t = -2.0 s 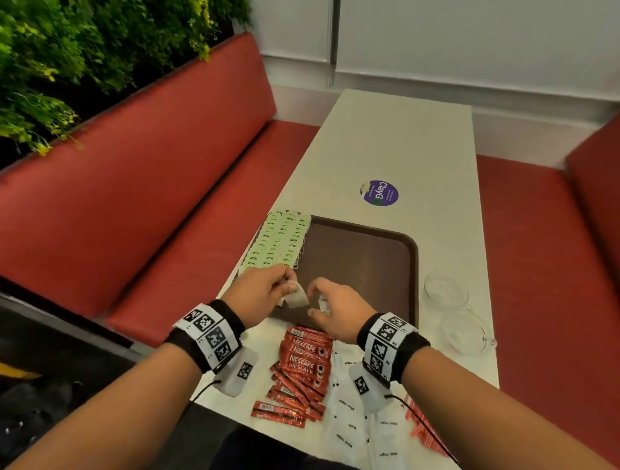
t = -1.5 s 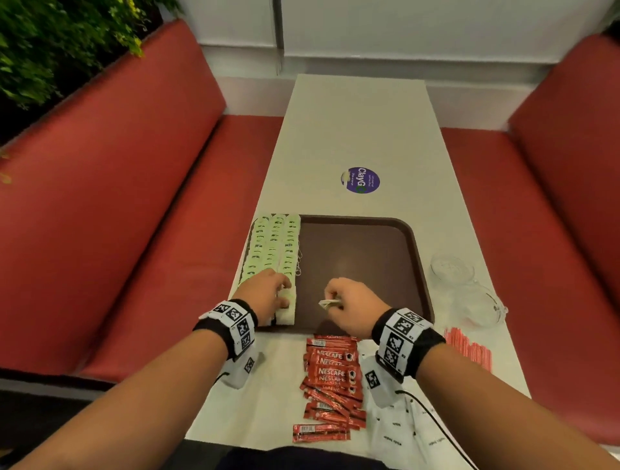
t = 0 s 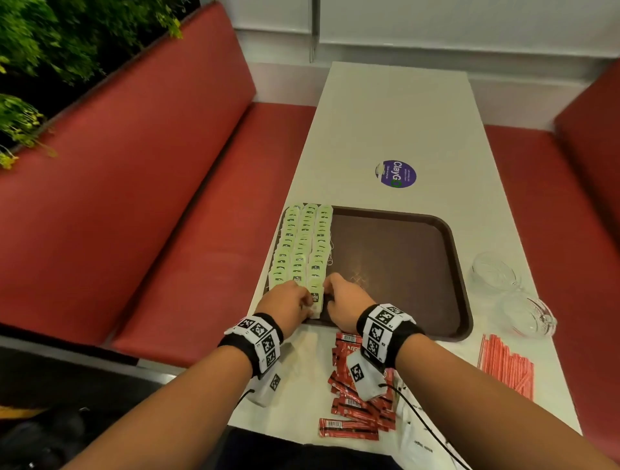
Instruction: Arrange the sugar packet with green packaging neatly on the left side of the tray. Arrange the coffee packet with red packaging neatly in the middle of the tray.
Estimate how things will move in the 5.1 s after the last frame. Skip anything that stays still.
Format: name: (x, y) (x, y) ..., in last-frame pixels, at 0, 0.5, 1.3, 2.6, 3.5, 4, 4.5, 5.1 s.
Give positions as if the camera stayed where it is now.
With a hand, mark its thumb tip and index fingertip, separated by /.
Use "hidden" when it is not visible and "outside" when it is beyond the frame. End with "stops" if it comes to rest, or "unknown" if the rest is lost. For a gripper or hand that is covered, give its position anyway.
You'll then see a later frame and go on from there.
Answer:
green sugar packet: hidden hidden (328, 303) hidden hidden hidden (314, 301) (314, 301)
red Nescafe coffee packet: hidden hidden hidden hidden (379, 333) (385, 293) (361, 221) (359, 220)
red Nescafe coffee packet: hidden hidden hidden hidden (374, 341) (380, 306) (397, 308) (398, 297)
left hand: (312, 309)/(312, 302) (290, 352)/(288, 345) (330, 309)/(330, 309) (335, 313)/(334, 307) (367, 328)/(366, 329) (365, 291)/(368, 293) (347, 219)/(347, 219) (347, 221)/(345, 220)
right hand: (332, 302)/(327, 290) (340, 322)/(337, 309) (334, 313)/(335, 310) (341, 276)/(335, 250) (379, 341)/(380, 341) (387, 309)/(381, 297) (405, 314)/(401, 317) (405, 304)/(401, 306)

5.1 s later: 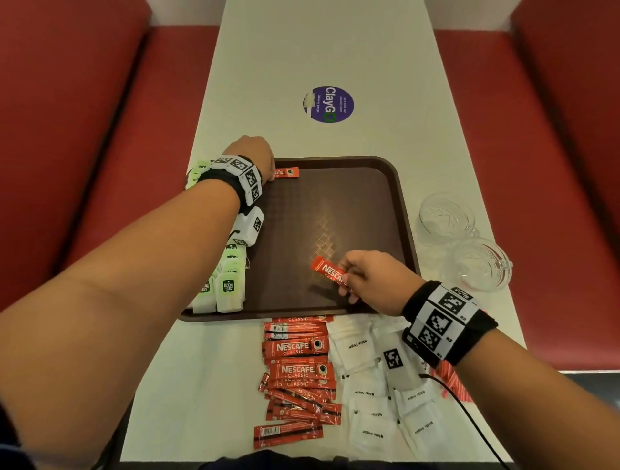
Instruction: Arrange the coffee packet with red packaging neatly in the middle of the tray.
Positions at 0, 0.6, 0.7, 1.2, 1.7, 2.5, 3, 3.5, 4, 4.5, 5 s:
red Nescafe coffee packet: (330, 271) (333, 251) (330, 243) (286, 184) (291, 178) (280, 178) stops
red Nescafe coffee packet: hidden hidden hidden hidden hidden hidden (289, 326) (291, 285) (281, 194) (291, 185) (279, 188)
red Nescafe coffee packet: hidden hidden hidden hidden hidden hidden (295, 305) (306, 260) (324, 232) (319, 231) (327, 232)
left hand: (271, 177)/(268, 175) (323, 251)/(324, 246) (312, 238)/(312, 236) (277, 184)/(273, 176) (286, 178)/(282, 174) (293, 346)/(289, 333) (285, 325)/(287, 308) (281, 283)/(283, 281) (267, 195)/(265, 193) (279, 185)/(279, 180) (319, 230)/(316, 227)
right hand: (343, 275)/(336, 280) (330, 253)/(330, 250) (327, 254)/(331, 241) (343, 313)/(339, 309) (341, 307)/(337, 305) (308, 352)/(304, 328) (292, 333)/(306, 327) (302, 282)/(311, 286) (339, 226)/(335, 246) (331, 233)/(327, 232) (327, 232)/(323, 229)

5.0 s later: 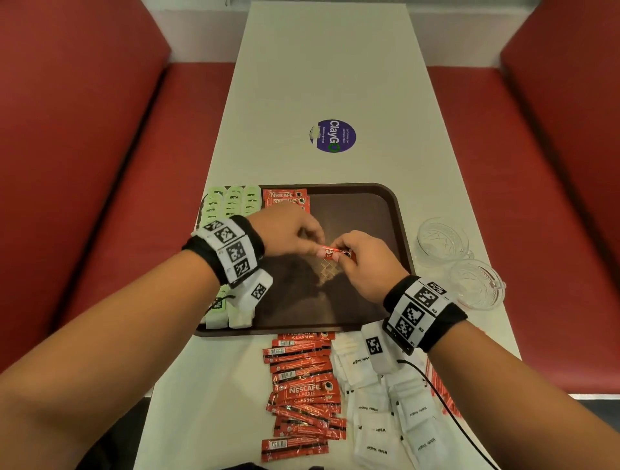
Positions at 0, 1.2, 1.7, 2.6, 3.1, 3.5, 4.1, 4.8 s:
red Nescafe coffee packet: (332, 253) (287, 214) stops
red Nescafe coffee packet: hidden hidden hidden (270, 316) (294, 280) (304, 267) (295, 219) (303, 218)
red Nescafe coffee packet: hidden hidden hidden (302, 331) (323, 272) (327, 258) (336, 252) (327, 250)
left hand: (325, 251)/(322, 248) (305, 255)/(300, 256) (289, 358)/(281, 340) (248, 329)/(241, 334) (270, 297)/(267, 300) (292, 283)/(286, 275) (283, 222)/(282, 215) (306, 216)/(302, 206)
right hand: (333, 254)/(329, 251) (311, 348)/(302, 328) (314, 357)/(309, 339) (314, 337)/(323, 342) (313, 279)/(317, 286) (316, 262)/(324, 276) (328, 253)/(340, 271) (334, 251)/(338, 266)

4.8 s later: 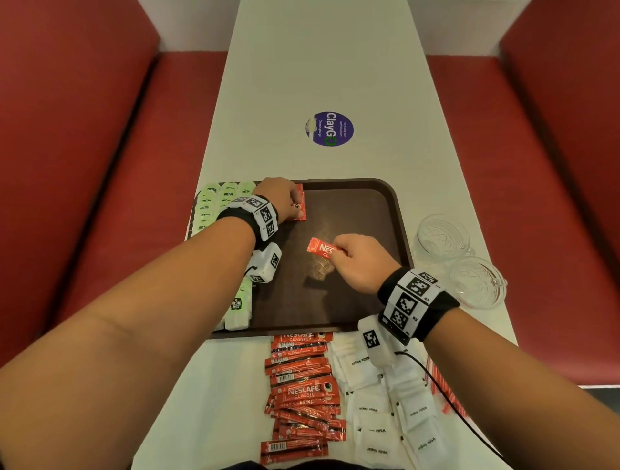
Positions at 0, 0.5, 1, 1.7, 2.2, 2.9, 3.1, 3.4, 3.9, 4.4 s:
red Nescafe coffee packet: (299, 215) (291, 215) (283, 214) stops
red Nescafe coffee packet: (325, 249) (320, 240) (287, 222) stops
red Nescafe coffee packet: hidden hidden hidden hidden hidden hidden hidden hidden (291, 321) (296, 286)
red Nescafe coffee packet: hidden hidden hidden hidden hidden hidden (303, 337) (318, 336) (317, 314) (316, 279)
left hand: (303, 213)/(299, 203) (304, 236)/(304, 231) (273, 222)/(271, 220) (303, 322)/(298, 315) (293, 356)/(292, 335) (299, 350)/(290, 343) (290, 357)/(281, 343) (290, 360)/(285, 343) (272, 324)/(264, 328) (287, 282)/(295, 274)
right hand: (332, 250)/(336, 266) (320, 247)/(319, 239) (331, 326)/(328, 315) (327, 333)/(328, 323) (321, 350)/(322, 331) (313, 344)/(311, 348) (311, 336)/(320, 336) (310, 332)/(327, 337) (304, 316)/(311, 327) (310, 282)/(312, 284)

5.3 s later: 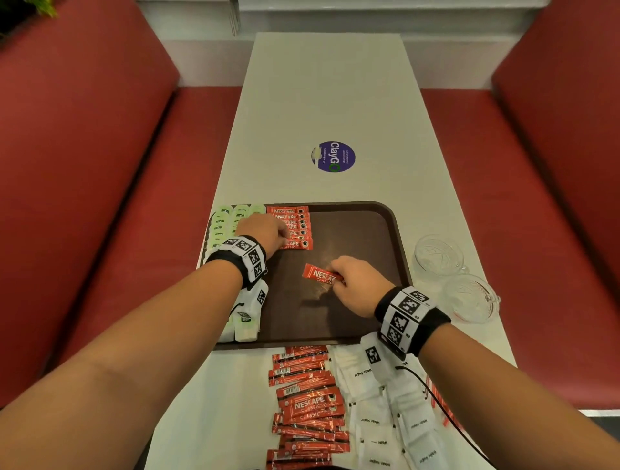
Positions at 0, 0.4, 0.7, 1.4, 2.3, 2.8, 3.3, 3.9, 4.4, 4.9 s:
red Nescafe coffee packet: (322, 275) (323, 271) (300, 254) (298, 251) (290, 251) stops
red Nescafe coffee packet: hidden hidden hidden hidden hidden hidden hidden hidden (306, 349) (304, 313)
red Nescafe coffee packet: hidden hidden hidden hidden hidden hidden (303, 349) (327, 323) (325, 324) (320, 303)
left hand: (287, 239)/(287, 237) (319, 260)/(318, 258) (288, 250)/(286, 250) (295, 253)/(294, 247) (290, 372)/(296, 341) (288, 358)/(274, 359) (286, 354)/(282, 354) (292, 364)/(287, 355) (289, 346)/(289, 342) (299, 312)/(301, 300)
right hand: (330, 279)/(324, 281) (327, 273)/(318, 271) (324, 287)/(324, 259) (336, 340)/(329, 337) (325, 353)/(321, 343) (318, 363)/(309, 352) (305, 359)/(304, 351) (320, 332)/(332, 338) (312, 332)/(330, 348) (310, 312)/(323, 319)

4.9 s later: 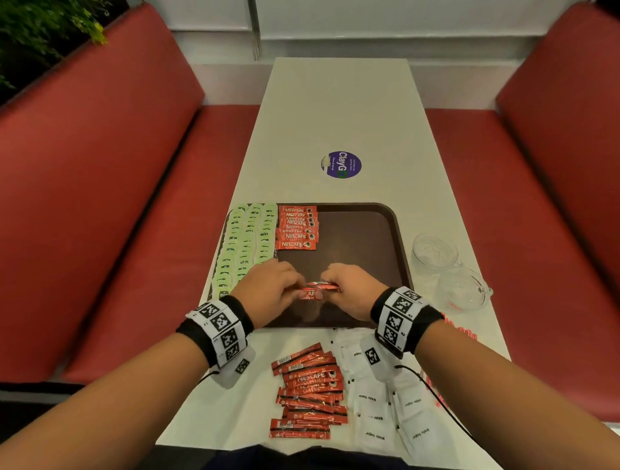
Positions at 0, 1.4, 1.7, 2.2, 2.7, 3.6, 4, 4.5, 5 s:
red Nescafe coffee packet: (309, 294) hidden (302, 249) stops
red Nescafe coffee packet: (324, 286) (327, 266) (310, 255) (304, 257) stops
red Nescafe coffee packet: hidden hidden hidden hidden hidden (284, 328) (289, 312) (303, 271) (302, 262)
red Nescafe coffee packet: hidden hidden hidden hidden hidden (302, 339) (311, 284) (325, 273) (330, 272)
left hand: (304, 293)/(306, 284) (327, 250)/(325, 251) (299, 248)/(297, 249) (295, 249)/(290, 250) (299, 327)/(296, 323) (272, 328)/(275, 327) (277, 308)/(283, 308) (292, 270)/(292, 270) (291, 257)/(287, 251)
right hand: (315, 294)/(326, 299) (332, 268)/(332, 267) (329, 270)/(335, 247) (317, 328)/(315, 314) (312, 371)/(313, 352) (317, 343)/(319, 343) (309, 311)/(307, 292) (318, 281)/(323, 275) (339, 276)/(338, 278)

